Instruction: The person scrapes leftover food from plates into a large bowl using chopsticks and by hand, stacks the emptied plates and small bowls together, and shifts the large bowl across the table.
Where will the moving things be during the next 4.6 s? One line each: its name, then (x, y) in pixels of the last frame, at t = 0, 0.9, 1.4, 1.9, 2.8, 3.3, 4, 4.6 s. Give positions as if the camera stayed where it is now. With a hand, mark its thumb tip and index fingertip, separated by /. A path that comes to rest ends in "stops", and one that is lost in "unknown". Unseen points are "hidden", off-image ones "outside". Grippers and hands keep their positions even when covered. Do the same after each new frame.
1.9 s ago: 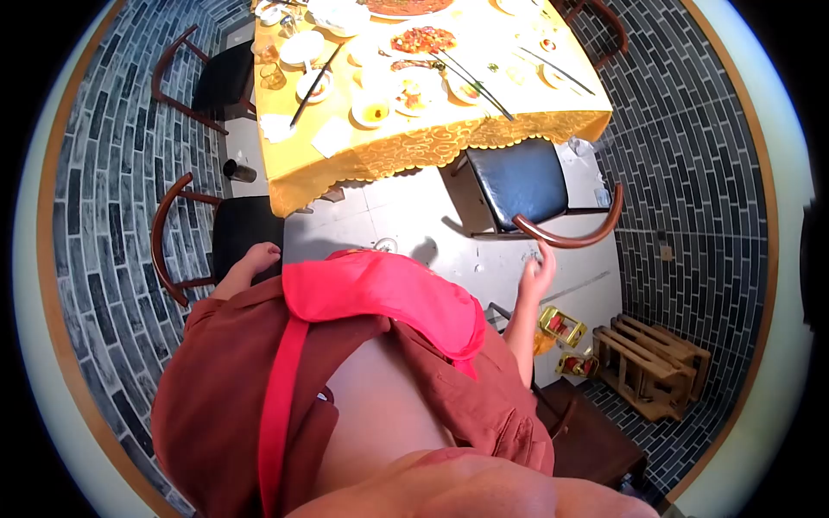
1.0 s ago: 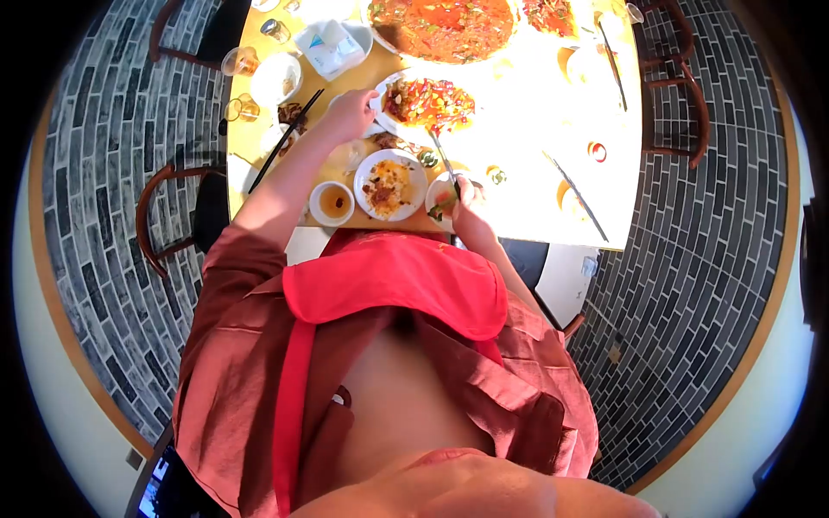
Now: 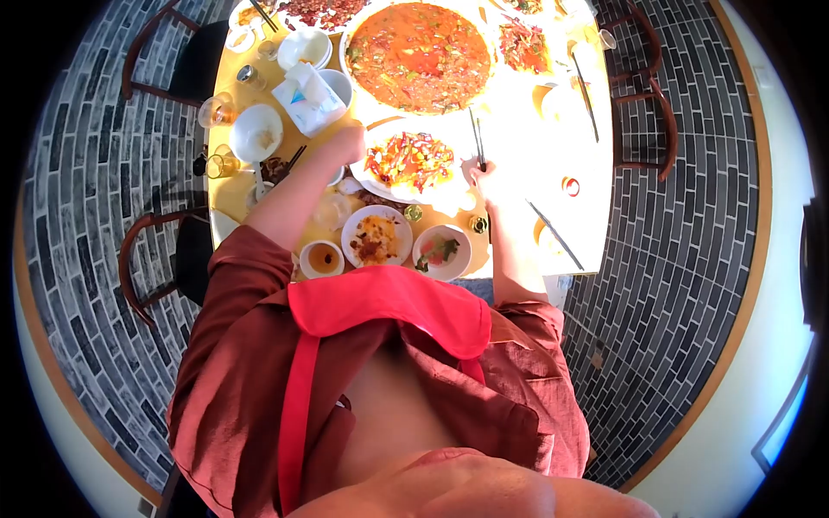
white oval plate: (411, 161) (407, 129) (380, 82) (378, 70) (374, 130) (370, 126) (294, 217) (348, 213)
pair of black chopsticks: (478, 142) (492, 118) (422, 93) (436, 101) (468, 242) (493, 248) (488, 43) (518, 22)
small white bowl with leafy scraps: (440, 253) (440, 253) (440, 253) (440, 253) (440, 253) (457, 244) (444, 81) (490, 57)
left hand: (357, 145)/(359, 139) (346, 132)/(354, 116) (347, 83)/(346, 69) (341, 62)/(334, 48) (340, 154)/(334, 128) (310, 181)/(311, 148) (247, 293)/(239, 257) (314, 285)/(304, 248)
right hand: (476, 171)/(481, 159) (483, 133)/(485, 117) (445, 133)/(451, 100) (458, 131)/(463, 114) (457, 258)/(458, 246) (477, 258)/(477, 257) (470, 82)/(487, 75) (523, 50)/(528, 48)

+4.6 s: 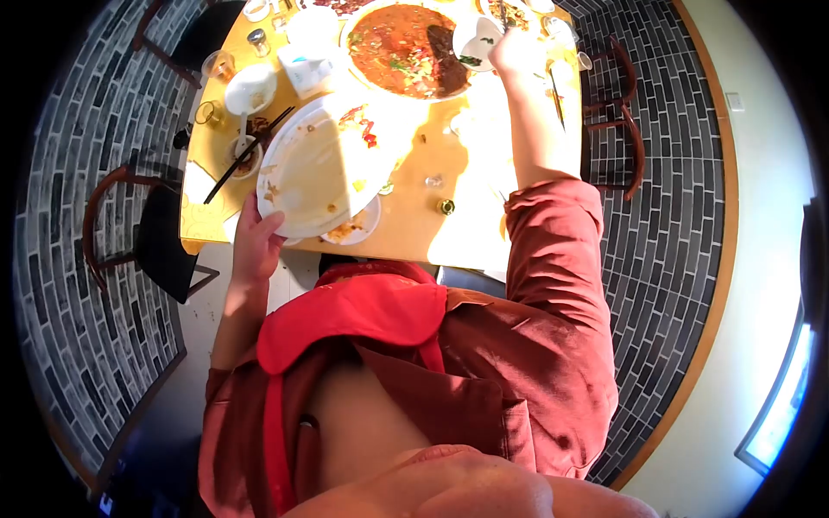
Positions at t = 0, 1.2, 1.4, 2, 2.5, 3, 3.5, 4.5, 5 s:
white oval plate: (324, 164) (379, 171) (381, 170) (391, 158) (408, 150) (423, 153) (408, 156) (415, 160) (419, 158)
pair of black chopsticks: (505, 26) (531, 92) (539, 100) (542, 127) (552, 125) (551, 125) (547, 121) (538, 111) (491, 42)
small white bowl with leafy scraps: (477, 43) (501, 70) (510, 76) (517, 89) (525, 99) (524, 99) (519, 95) (504, 72) (459, 41)
left hand: (279, 215)/(277, 180) (384, 215)/(369, 198) (388, 213)/(374, 198) (401, 203)/(388, 191) (427, 194)/(414, 180) (438, 199)/(433, 182) (408, 199)/(396, 181) (397, 196)/(393, 193) (455, 67)/(455, 68)
right hand: (506, 39)/(510, 40) (524, 88)/(522, 84) (530, 94)/(528, 88) (534, 105)/(530, 100) (542, 115)/(542, 109) (542, 115)/(540, 109) (537, 112)/(536, 109) (525, 85)/(522, 81) (483, 42)/(486, 32)

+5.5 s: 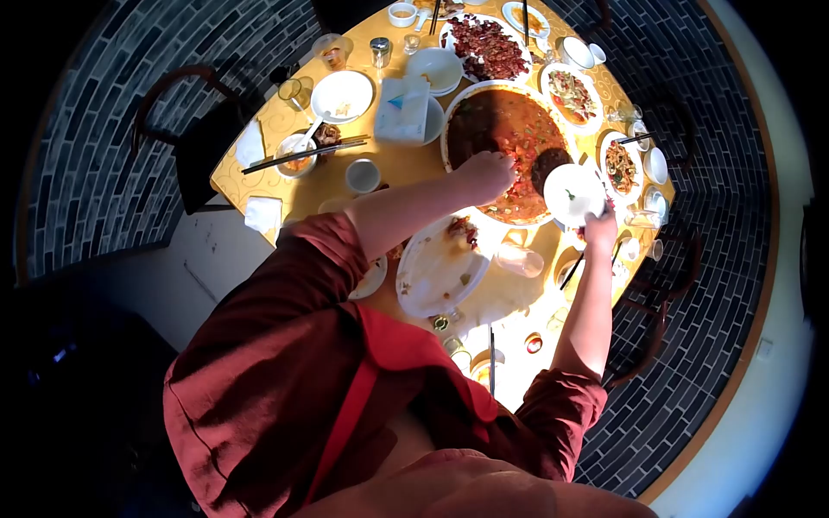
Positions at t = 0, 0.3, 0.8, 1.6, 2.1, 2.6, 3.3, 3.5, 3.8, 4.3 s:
pair of black chopsticks: (589, 240) (581, 289) (564, 344) (536, 400) (530, 397) (558, 345) (591, 264) (596, 247) (606, 209) (599, 175)
small white bowl with leafy scraps: (574, 194) (580, 255) (579, 307) (556, 370) (545, 366) stops
white bowl with pale broth: (573, 269) (573, 269) (573, 269) (573, 269) (573, 269) (573, 269) (572, 277) (575, 267) (582, 223) (580, 165)
clear drinking glass: (521, 260) (521, 260) (531, 260) (545, 296) (541, 302) stops
left hand: (500, 186)/(503, 180) (501, 221)/(525, 207) (519, 270)/(547, 252) (538, 306)/(558, 293) (554, 272)/(552, 261) (561, 226)/(563, 224) (552, 238)/(553, 238) (544, 249)/(544, 248) (534, 247)/(535, 242) (524, 238)/(528, 236)
right hand: (590, 212)/(598, 202) (579, 277)/(579, 275) (570, 331)/(572, 325) (548, 386)/(553, 381) (540, 382)/(543, 378) (585, 370)/(586, 369) (589, 287)/(589, 281) (594, 277)/(593, 270) (604, 235)/(607, 228) (600, 162)/(603, 149)

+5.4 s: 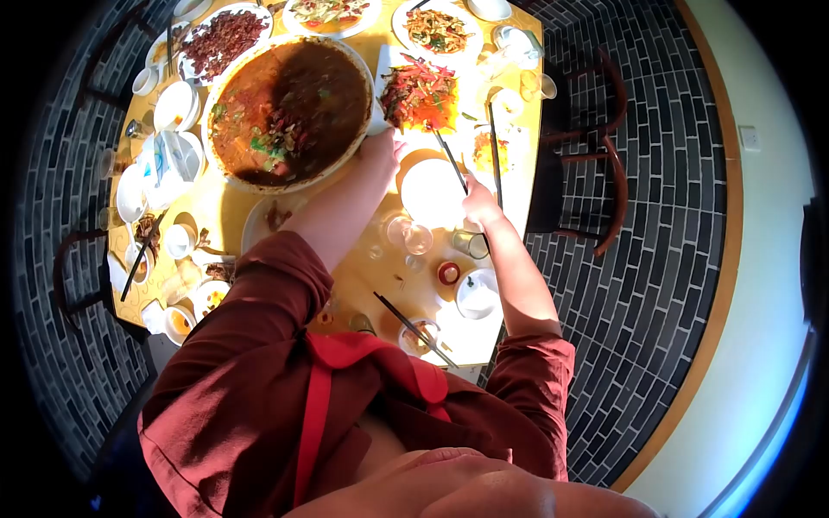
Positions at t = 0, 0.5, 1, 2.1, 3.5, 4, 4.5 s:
pair of black chopsticks: (460, 175) (461, 181) (501, 186) (442, 178) (233, 143) (186, 189) (256, 172)
white square plate: (418, 93) (422, 92) (427, 107) (335, 110) (210, 153) stops
left hand: (394, 127)/(393, 130) (403, 123)/(398, 123) (409, 152)/(407, 144) (297, 163)/(298, 137) (155, 173)/(162, 167) (155, 175)/(161, 167) (148, 172)/(153, 164)
right hand: (461, 198)/(456, 180) (460, 201)/(462, 186) (493, 203)/(500, 186) (454, 201)/(442, 159) (273, 183)/(251, 149) (250, 230)/(218, 206) (303, 217)/(277, 192)

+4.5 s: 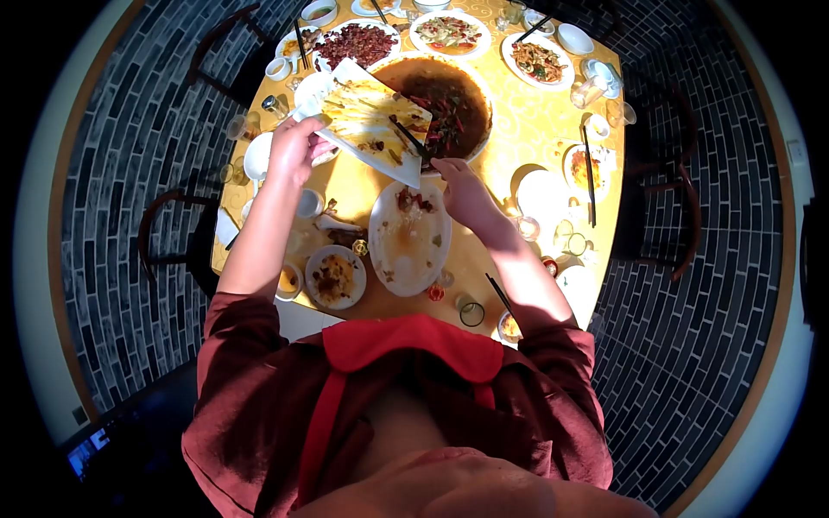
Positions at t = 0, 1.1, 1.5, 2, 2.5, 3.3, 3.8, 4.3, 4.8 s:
pair of black chopsticks: (414, 142) (427, 120) (441, 236) (368, 250) (452, 247) (463, 274) (469, 236) (440, 194) (448, 208)
white square plate: (372, 122) (358, 131) (359, 132) (354, 159) (363, 185) (344, 231) (367, 255) (352, 272) (361, 269)
left hand: (318, 121)/(321, 117) (291, 133)/(298, 127) (283, 147)/(287, 140) (264, 174)/(270, 161) (296, 229)/(303, 209) (294, 295)/(302, 287) (327, 302)/(331, 280) (316, 322)/(314, 290) (322, 316)/(322, 289)
right hand: (448, 184)/(430, 160) (455, 154)/(444, 131) (426, 229)/(419, 214) (354, 259)/(356, 241) (440, 240)/(437, 231) (459, 278)/(456, 267) (484, 256)/(496, 257) (443, 220)/(453, 208) (437, 223)/(441, 214)

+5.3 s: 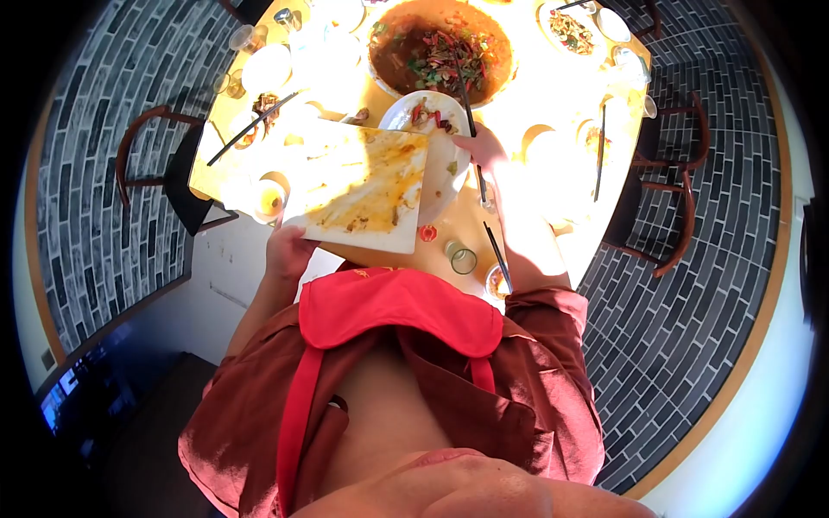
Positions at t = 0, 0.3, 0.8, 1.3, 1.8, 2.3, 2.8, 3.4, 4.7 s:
white oval plate: (426, 150) (462, 125) (477, 109) (476, 108) (477, 96) (481, 103) (478, 102) (463, 117) (513, 41)
pair of black chopsticks: (471, 133) (505, 105) (513, 99) (511, 99) (506, 93) (507, 97) (505, 94) (502, 99) (560, 72)
white square plate: (356, 185) (384, 131) (382, 103) (393, 88) (398, 113) (408, 100) (404, 90) (414, 72) (345, 59)
left hand: (300, 231)/(303, 197) (315, 174)/(322, 161) (310, 139)/(309, 108) (325, 117)/(327, 89) (315, 136)/(325, 109) (329, 122)/(335, 104) (324, 118)/(335, 97) (346, 98)/(351, 79) (260, 83)/(269, 61)
right hand: (451, 138)/(453, 129) (486, 108)/(484, 105) (494, 99)/(490, 97) (492, 98)/(487, 97) (490, 90)/(482, 90) (491, 90)/(484, 94) (490, 91)/(483, 93) (487, 95)/(479, 99) (551, 58)/(550, 59)

